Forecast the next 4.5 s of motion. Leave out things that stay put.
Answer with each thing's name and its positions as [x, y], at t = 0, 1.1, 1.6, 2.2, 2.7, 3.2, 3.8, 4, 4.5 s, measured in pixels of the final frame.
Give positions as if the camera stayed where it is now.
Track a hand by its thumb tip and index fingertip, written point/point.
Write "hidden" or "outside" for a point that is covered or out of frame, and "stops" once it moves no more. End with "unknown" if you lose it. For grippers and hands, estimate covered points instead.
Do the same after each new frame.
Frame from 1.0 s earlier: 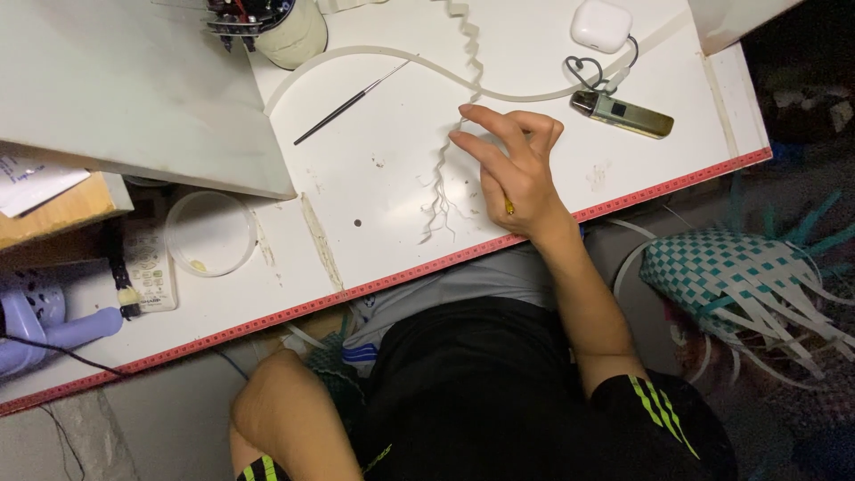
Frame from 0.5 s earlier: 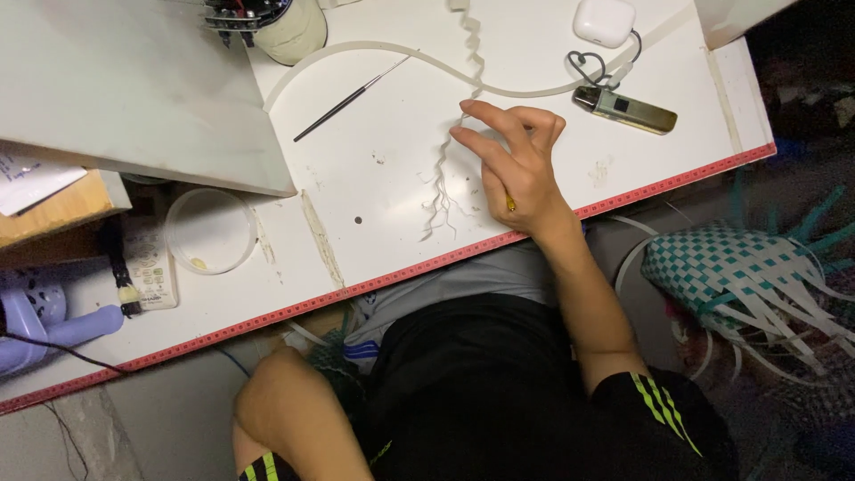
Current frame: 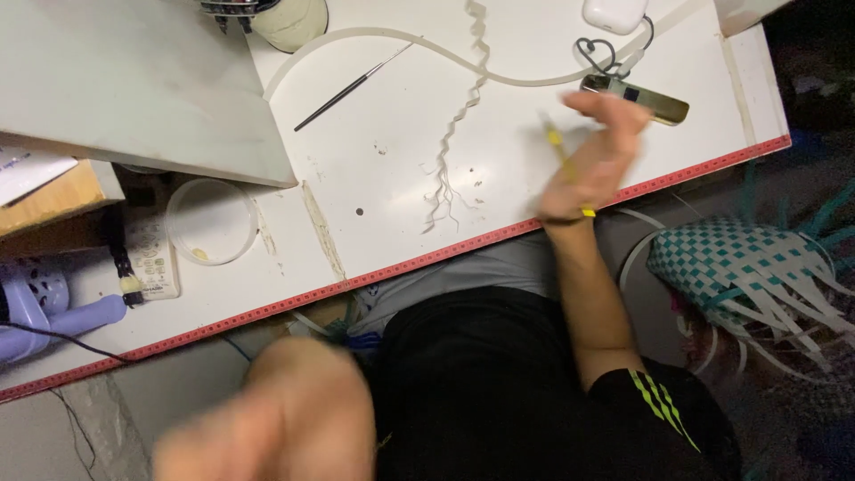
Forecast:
white zigzag folded strip: [465, 110] [461, 128] [455, 125] [444, 119] [441, 116] [431, 115] stops
gold craft knife: [569, 168] [524, 157] [503, 169] [498, 172] stops
right hand: [586, 147]/[568, 97] [550, 144]/[511, 132] [484, 149]/[483, 167] [477, 148]/[491, 174] [474, 147]/[500, 183] [472, 149]/[501, 185] [475, 150]/[499, 185] [473, 149]/[499, 186] [474, 149]/[504, 179]

